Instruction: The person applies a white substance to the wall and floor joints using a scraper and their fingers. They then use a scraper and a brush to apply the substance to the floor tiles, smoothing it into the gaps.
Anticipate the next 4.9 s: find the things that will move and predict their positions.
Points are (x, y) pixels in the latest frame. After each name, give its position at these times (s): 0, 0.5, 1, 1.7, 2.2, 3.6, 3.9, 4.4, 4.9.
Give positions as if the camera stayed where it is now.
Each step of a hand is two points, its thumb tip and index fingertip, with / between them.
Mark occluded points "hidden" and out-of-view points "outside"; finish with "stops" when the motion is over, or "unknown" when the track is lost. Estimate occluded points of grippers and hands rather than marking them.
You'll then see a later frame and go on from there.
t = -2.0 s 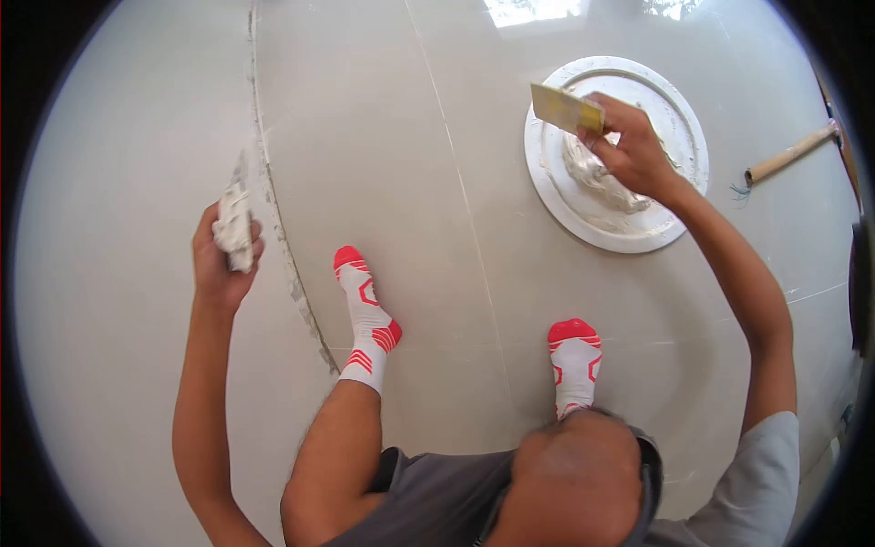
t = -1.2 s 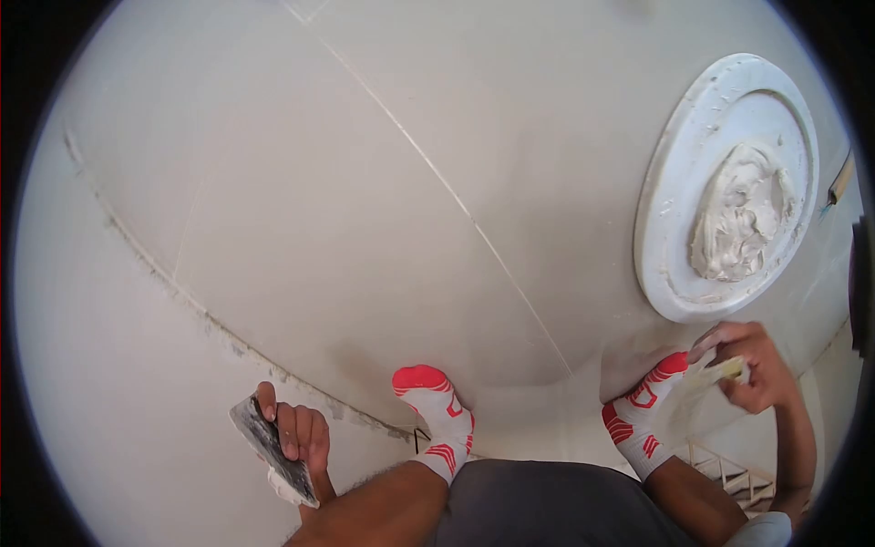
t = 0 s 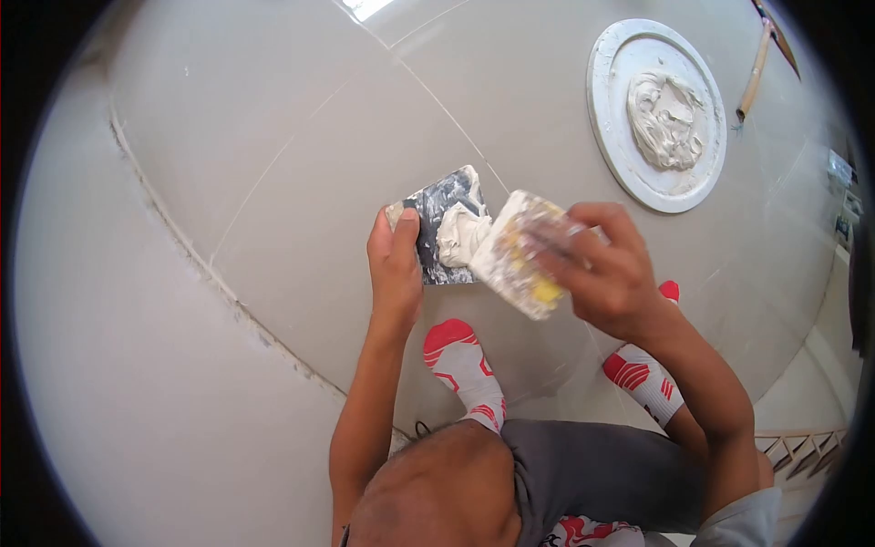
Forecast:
dark metal scraper: (440, 228) (516, 173) (612, 144) stops
yellow plastic scraper: (526, 254) (663, 212) (692, 180) stops
yellow-handled paintbrush: hidden hidden hidden hidden hidden (715, 158) (639, 283) (573, 258) (601, 234)
left hand: (410, 211)/(421, 205) (493, 166)/(500, 150) (597, 36)/outside outside outside outside (304, 144)/(277, 130) (336, 183)/(291, 169) (334, 184)/(293, 170)
right hand: (570, 267)/(548, 245) (677, 226)/(672, 210) (747, 146)/(758, 139) unknown

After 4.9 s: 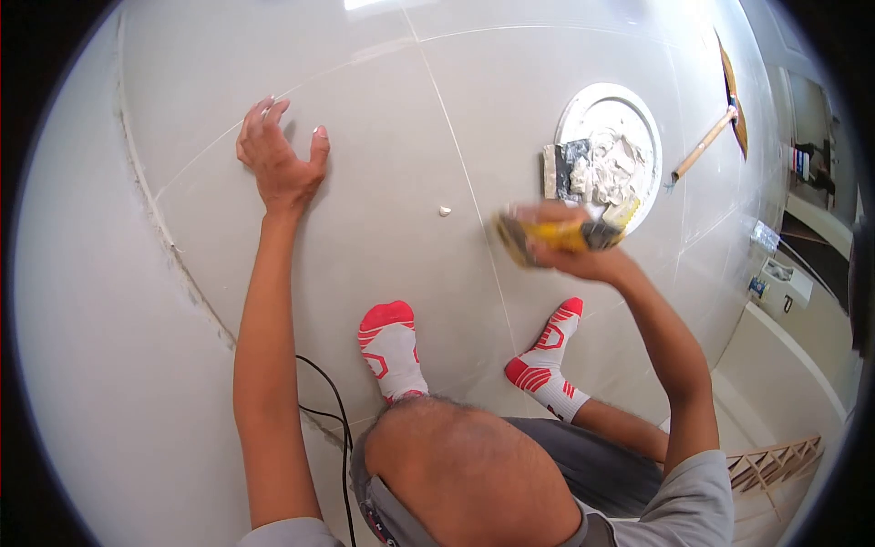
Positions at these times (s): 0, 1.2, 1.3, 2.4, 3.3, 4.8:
yellow-handled paintbrush: (550, 235) (543, 331) (539, 311) (360, 20) outside (642, 280)
left hand: (319, 130)/(286, 103) (327, 128)/(297, 98) (327, 127)/(297, 97) (257, 140)/(238, 135) (269, 130)/(250, 129) (561, 166)/(543, 148)
right hand: (534, 246)/(518, 212) (534, 322)/(516, 297) (528, 310)/(510, 283) (346, 34)/(320, 7) outside (650, 244)/(660, 240)

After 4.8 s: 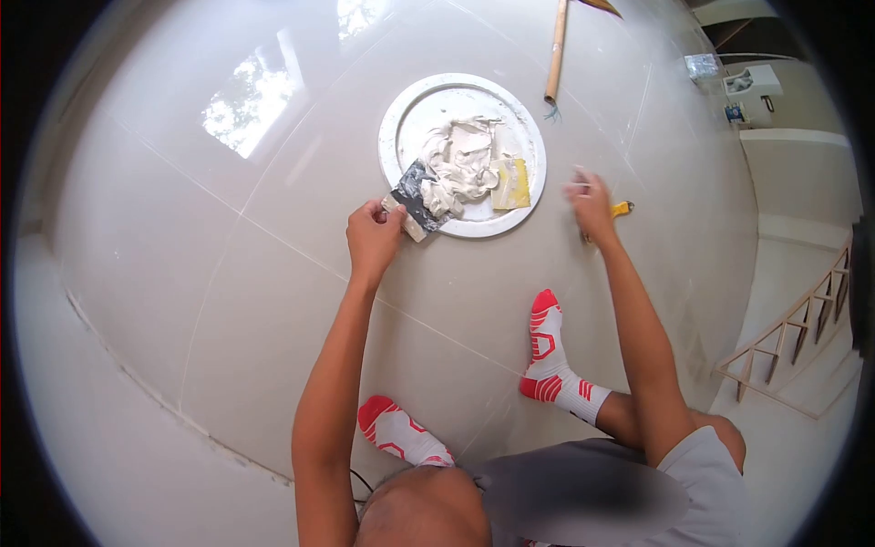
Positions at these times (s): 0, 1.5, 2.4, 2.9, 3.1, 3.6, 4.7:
dark metal scraper: (416, 200) (205, 383) (213, 398) (214, 396) (215, 397) (215, 396) (222, 394)
yellow plastic scraper: (510, 185) (379, 339) (327, 278) (312, 312) (343, 311) (348, 327) (397, 321)
left hand: (400, 210)/(384, 205) (202, 384)/(204, 376) (205, 410)/(206, 398) (204, 408)/(205, 395) (204, 407)/(205, 394) (206, 408)/(203, 392) (209, 403)/(207, 385)
right hand: (564, 188)/(575, 173) (382, 347)/(382, 344) (341, 299)/(343, 285) (335, 325)/(334, 317) (362, 322)/(360, 310) (380, 335)/(361, 323) (410, 354)/(409, 344)

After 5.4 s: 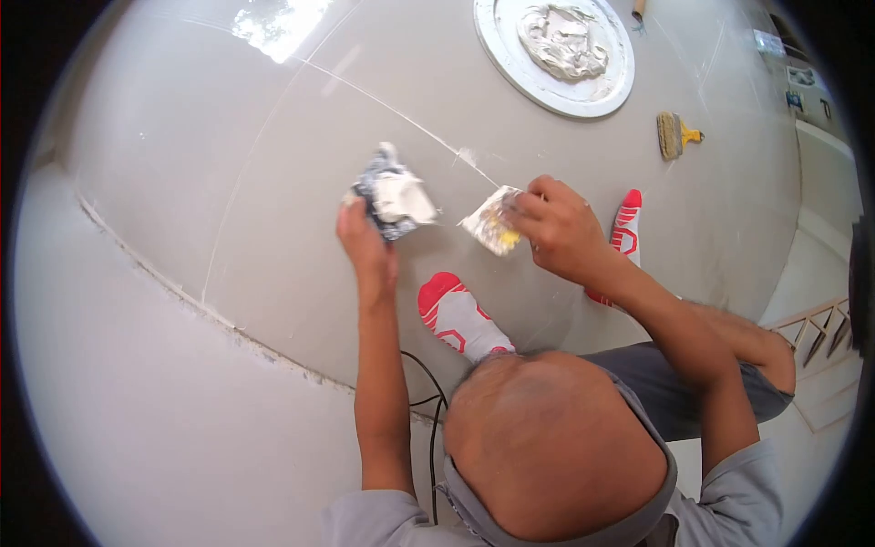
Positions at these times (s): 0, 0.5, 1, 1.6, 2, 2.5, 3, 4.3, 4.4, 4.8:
dark metal scraper: (390, 196) (272, 220) (272, 220) (267, 233) (250, 248) (246, 249) (241, 249) (280, 224) (290, 224) (326, 226)
yellow plastic scraper: (496, 222) (472, 222) (454, 193) (383, 135) (290, 80) (547, 160) (535, 256) (552, 230) (522, 222) (471, 194)
left hand: (361, 197)/(370, 188) (249, 233)/(256, 210) (248, 230)/(254, 208) (239, 243)/(250, 221) (228, 258)/(230, 241) (227, 262)/(231, 238) (226, 261)/(228, 241) (255, 229)/(266, 207) (265, 230)/(274, 209) (296, 230)/(304, 206)
right hand: (529, 227)/(513, 215) (498, 248)/(495, 235) (483, 206)/(480, 186) (412, 157)/(412, 150) (313, 96)/(318, 93) (557, 175)/(554, 170) (550, 282)/(549, 264) (561, 256)/(564, 243) (526, 252)/(529, 238) (488, 226)/(488, 213)

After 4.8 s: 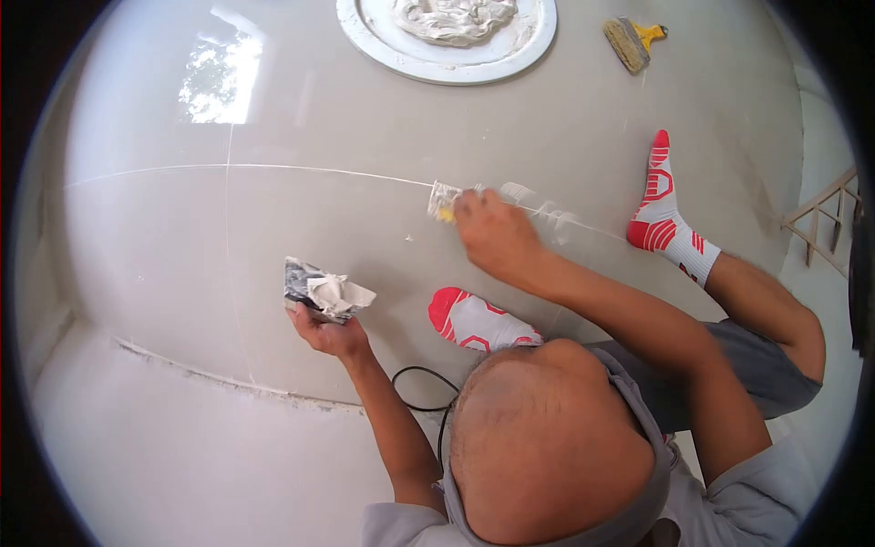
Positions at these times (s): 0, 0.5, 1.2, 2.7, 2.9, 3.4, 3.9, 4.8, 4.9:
dark metal scraper: (321, 291) (382, 266) (309, 296) (326, 282) (320, 289) (313, 310) (288, 345) outside outside
yellow plastic scraper: (444, 202) (430, 266) (585, 222) (573, 229) (534, 202) (406, 197) (407, 185) (412, 143) (424, 206)
left hand: (295, 308)/(293, 282) (354, 277)/(363, 254) (296, 291)/(303, 283) (312, 283)/(322, 267) (302, 290)/(315, 280) (287, 320)/(298, 308) (271, 359)/(273, 340) outside outside
right hand: (475, 228)/(470, 214) (461, 265)/(434, 255) (579, 238)/(581, 245) (589, 254)/(586, 241) (554, 228)/(556, 218) (433, 223)/(434, 207) (587, 30)/(570, 23) (443, 114)/(411, 119) (455, 185)/(422, 187)

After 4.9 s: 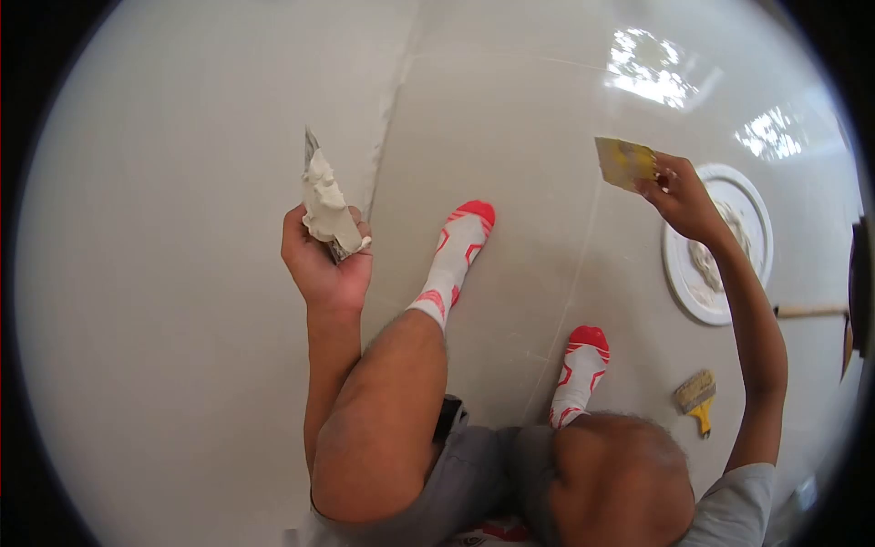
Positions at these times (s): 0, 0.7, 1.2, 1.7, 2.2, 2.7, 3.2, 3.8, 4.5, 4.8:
dark metal scraper: (328, 202) (319, 470) (344, 449) (363, 435) (360, 427) (391, 415) (376, 409) (382, 409) (377, 404) (360, 389)
yellow plastic scraper: (626, 164) (476, 267) (452, 339) (415, 367) (381, 393) (385, 399) (372, 320) (371, 298) (393, 364) (403, 369)
left hand: (307, 208)/(321, 196) (301, 469)/(307, 466) (333, 447)/(338, 444) (356, 437)/(360, 432) (361, 427)/(365, 425) (379, 420)/(380, 412) (365, 415)/(367, 407) (371, 419)/(373, 407) (362, 413)/(364, 400) (357, 405)/(357, 394)
right hand: (640, 180)/(635, 165) (484, 270)/(481, 270) (462, 348)/(457, 342) (456, 395)/(456, 392) (383, 395)/(382, 390) (398, 393)/(380, 397) (388, 317)/(373, 320) (383, 297)/(382, 294) (409, 357)/(394, 359) (405, 375)/(408, 371)

